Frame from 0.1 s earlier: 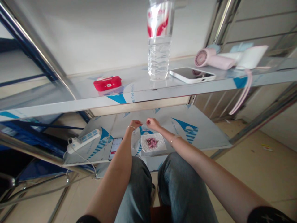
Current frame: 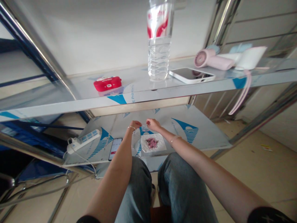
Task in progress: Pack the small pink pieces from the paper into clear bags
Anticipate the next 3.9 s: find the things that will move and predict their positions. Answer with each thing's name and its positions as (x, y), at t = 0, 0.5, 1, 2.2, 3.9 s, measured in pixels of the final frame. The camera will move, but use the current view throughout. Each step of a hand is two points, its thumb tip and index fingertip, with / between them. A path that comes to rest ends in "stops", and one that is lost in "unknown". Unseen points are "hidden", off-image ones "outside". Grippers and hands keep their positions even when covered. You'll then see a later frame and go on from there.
small clear plastic bag: (144, 125) (144, 127) (144, 128) (146, 126) (150, 122)
left hand: (142, 126)/(142, 126) (140, 129)/(141, 128) (139, 129)/(140, 129) (143, 126)/(145, 126) (147, 121)/(148, 121)

